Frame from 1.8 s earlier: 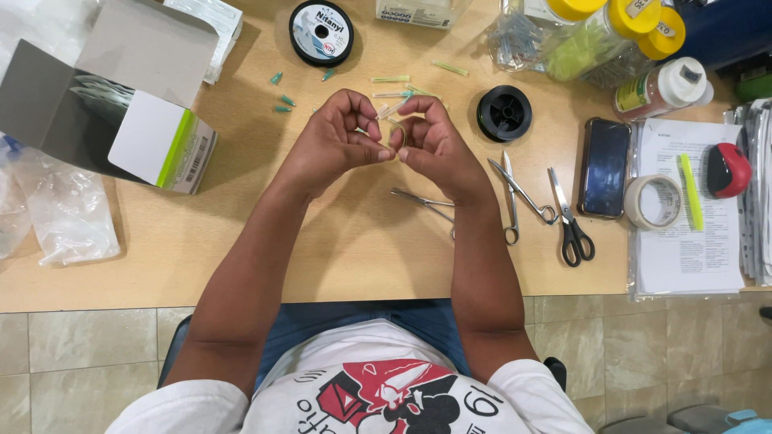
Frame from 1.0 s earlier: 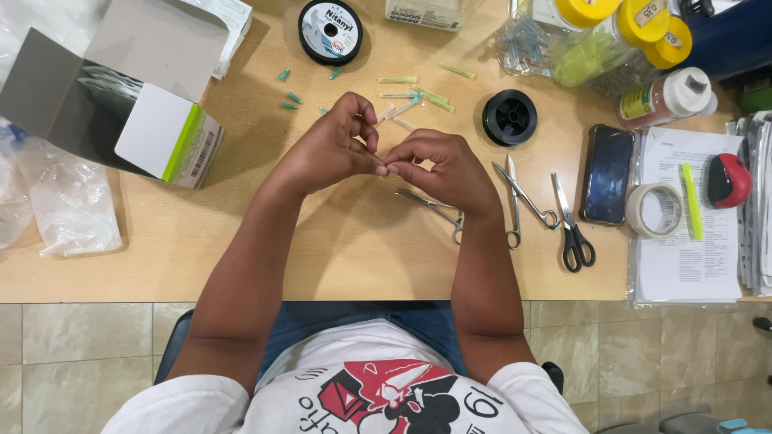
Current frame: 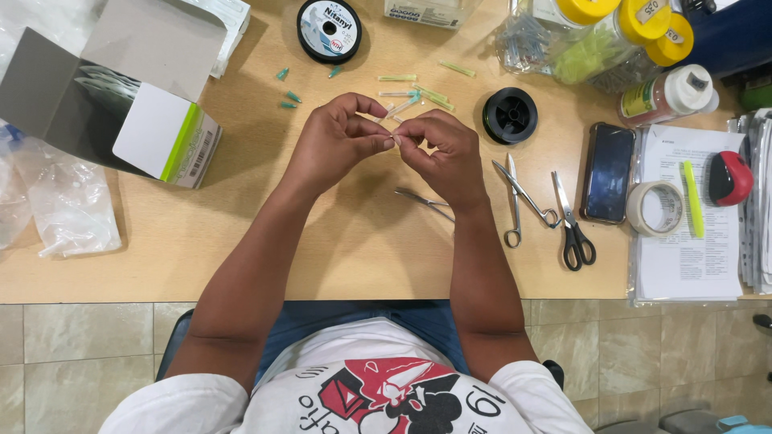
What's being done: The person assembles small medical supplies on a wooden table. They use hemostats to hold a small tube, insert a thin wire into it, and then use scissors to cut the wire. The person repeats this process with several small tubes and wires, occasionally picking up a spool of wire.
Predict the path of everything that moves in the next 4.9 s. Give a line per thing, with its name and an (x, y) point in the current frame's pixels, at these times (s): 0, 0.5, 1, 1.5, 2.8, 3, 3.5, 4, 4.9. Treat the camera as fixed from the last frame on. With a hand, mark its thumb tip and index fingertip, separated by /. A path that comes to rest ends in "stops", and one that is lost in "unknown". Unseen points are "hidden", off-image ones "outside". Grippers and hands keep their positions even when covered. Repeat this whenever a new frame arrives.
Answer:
left hand: (392, 146)/(386, 115) (386, 135)/(377, 107) (392, 133)/(378, 106) (385, 130)/(371, 104) (379, 141)/(371, 112) (383, 142)/(375, 115) (352, 158)/(348, 142) (365, 143)/(374, 133) (377, 151)/(384, 139)
right hand: (396, 136)/(396, 135) (393, 134)/(394, 121) (377, 139)/(377, 115) (381, 146)/(383, 119) (390, 137)/(391, 138) (393, 138)/(392, 141) (413, 127)/(416, 126) (402, 136)/(406, 137) (395, 143)/(398, 145)

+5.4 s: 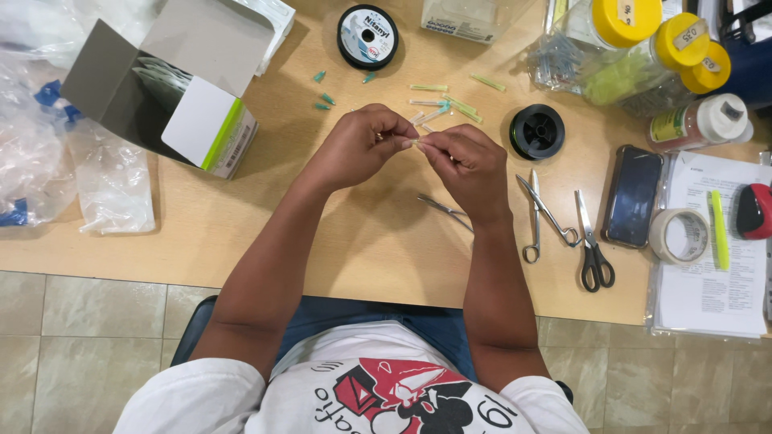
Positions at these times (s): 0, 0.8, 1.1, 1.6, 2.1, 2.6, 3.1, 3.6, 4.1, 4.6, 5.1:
small translucent yellow tube: (411, 142) (416, 145) (417, 139) (419, 130) (423, 143) (420, 148) (419, 145) (420, 131) (420, 132) (485, 97) (473, 102)
left hand: (408, 142)/(413, 137) (410, 146)/(413, 143) (414, 151)/(419, 148) (406, 133)/(419, 135) (419, 147)/(420, 152) (413, 150)/(432, 139) (414, 154)/(421, 123) (415, 149)/(414, 119) (415, 147)/(412, 119) (402, 130)/(403, 111) (398, 131)/(400, 116)
right hand: (425, 141)/(423, 139) (418, 145)/(420, 140) (414, 151)/(417, 134) (431, 139)/(438, 114) (421, 152)/(425, 133) (424, 154)/(430, 140) (415, 146)/(424, 130) (423, 133)/(425, 124) (420, 137)/(424, 128) (495, 108)/(500, 102) (488, 121)/(485, 115)

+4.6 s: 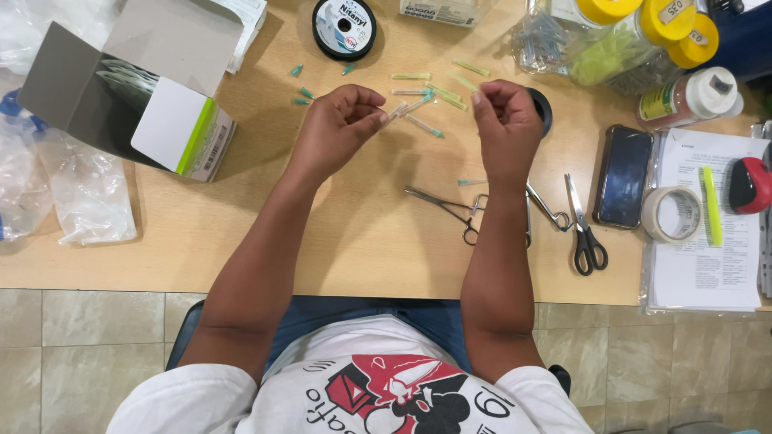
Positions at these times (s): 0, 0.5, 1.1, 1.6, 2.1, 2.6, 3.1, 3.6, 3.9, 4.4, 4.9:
hypodermic needle with teal hub: (423, 125) (423, 125) hidden hidden hidden hidden hidden hidden hidden (412, 161) (403, 163)
left hand: (383, 123)/(383, 103) (380, 124)/(381, 109) (401, 139)/(405, 117) (407, 144)/(396, 144) (397, 148)/(399, 152) (403, 143)/(400, 147) (410, 155)/(411, 162) (403, 149)/(403, 152) (404, 158)/(407, 156) (402, 166)/(404, 155) (413, 157)/(409, 145)
right hand: (478, 95)/(482, 88) (473, 108)/(469, 102) (414, 144)/(418, 138) (417, 113)/(410, 104) (424, 120)/(422, 102) (424, 116)/(423, 98) (416, 125)/(409, 109) (413, 134)/(414, 116) (419, 160)/(415, 141) (516, 131)/(556, 101) (494, 121)/(544, 76)

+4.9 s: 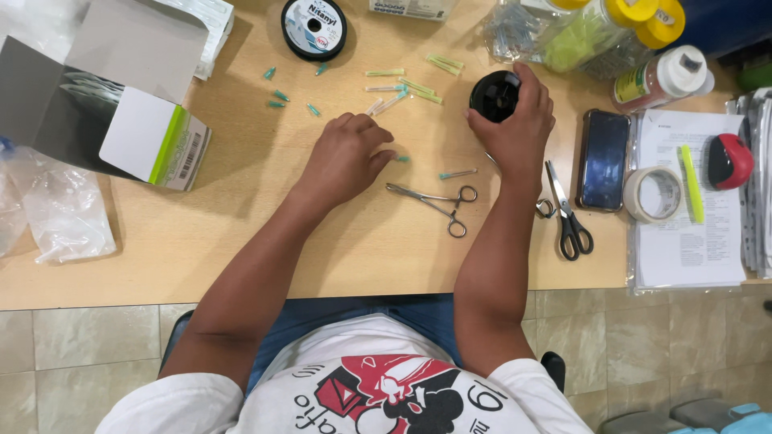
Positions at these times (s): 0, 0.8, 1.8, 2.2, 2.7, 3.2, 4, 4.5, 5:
black spool of neon green line: (497, 98) (414, 107) (433, 121) (494, 91) (518, 96) (378, 281) (516, 211) (505, 184) (500, 151)
left hand: (392, 154)/(388, 142) (388, 121)/(398, 117) (366, 103)/(377, 107) (340, 89)/(343, 99) (282, 81)/(295, 95) (160, 126)/(166, 132) (289, 132)/(248, 111) (477, 248)/(452, 168) (452, 197)/(449, 197)
right hand: (471, 114)/(516, 66) (386, 129)/(417, 76) (414, 141)/(454, 97) (512, 84)/(517, 65) (555, 93)/(514, 73) (391, 301)/(398, 245) (508, 237)/(499, 218) (498, 206)/(497, 195) (496, 167)/(501, 159)

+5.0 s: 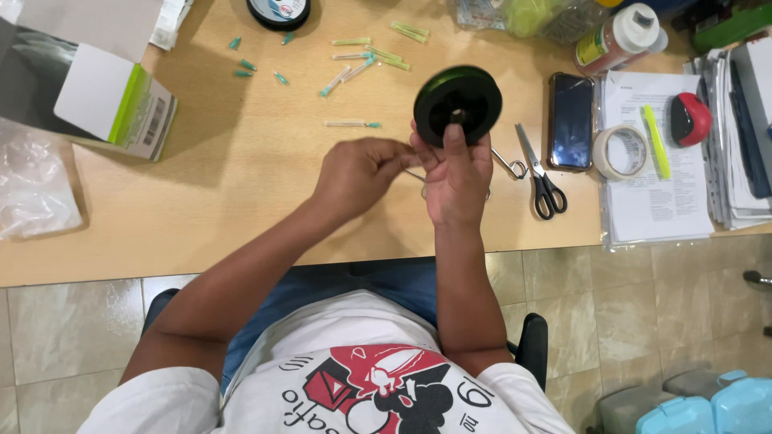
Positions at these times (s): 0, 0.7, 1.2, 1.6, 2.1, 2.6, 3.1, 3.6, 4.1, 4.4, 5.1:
black spool of neon green line: (457, 107) (444, 83) stops
curved steel surgical scissors: (498, 158) (498, 158) (498, 158) (487, 145) (483, 159) (484, 165) (438, 147) (437, 145) (464, 139) (507, 151) (472, 120)
length of thin green line: hidden hidden hidden hidden hidden hidden hidden hidden (425, 59) (418, 51) (409, 110)
left hand: (414, 157)/(413, 159) (413, 113)/(417, 117) (410, 123)/(416, 117) (411, 121)/(416, 118) (412, 121)/(416, 118) (412, 120)/(416, 118) (413, 119)/(419, 118) (415, 115)/(421, 110) (415, 111)/(421, 107) (391, 64)/(398, 65) (365, 87)/(376, 86)
right hand: (453, 120)/(458, 115) (448, 91)/(464, 76) (492, 188)/(495, 176) (473, 190)/(501, 163) (484, 200)/(496, 186) (460, 192)/(478, 189) (431, 179)/(437, 190) (435, 178)/(431, 199) (440, 189)/(451, 180) (488, 192)/(508, 187) (433, 141)/(439, 129)

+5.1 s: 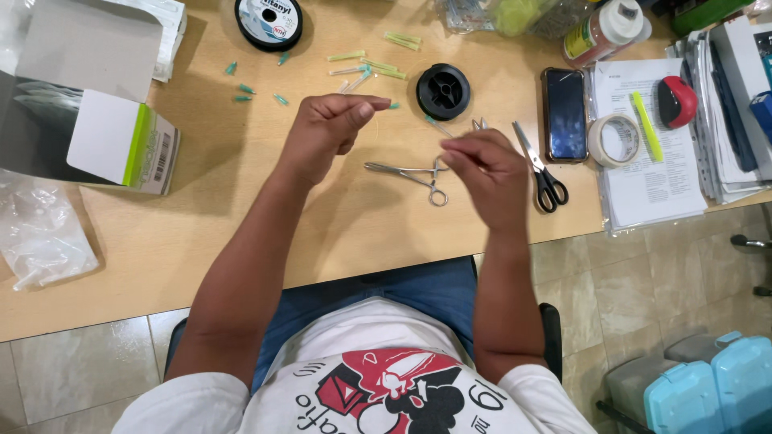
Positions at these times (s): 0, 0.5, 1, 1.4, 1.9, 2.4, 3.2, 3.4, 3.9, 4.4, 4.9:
hypodermic needle with teal hub: (385, 106) hidden hidden hidden hidden hidden hidden hidden (342, 77) (299, 68) (309, 73)
length of thin green line: (416, 125) (367, 93) (372, 93) (354, 106) (360, 109) (362, 113) (491, 58) (479, 59) (395, 76) (357, 101) (342, 99)
left hand: (372, 107)/(382, 105) (365, 103)/(370, 79) (369, 106)/(373, 79) (357, 103)/(358, 71) (367, 113)/(371, 75) (367, 115)/(375, 79) (374, 115)/(380, 116) (373, 113)/(379, 114) (346, 87)/(347, 67) (311, 71)/(305, 66) (321, 77)/(316, 70)
right hand: (442, 153)/(447, 141) (372, 96)/(372, 96) (391, 74)/(391, 75) (371, 99)/(363, 93) (376, 95)/(373, 98) (379, 93)/(375, 84) (484, 54)/(484, 52) (473, 57)/(472, 59) (402, 79)/(403, 80) (364, 105)/(364, 104) (355, 109)/(357, 111)

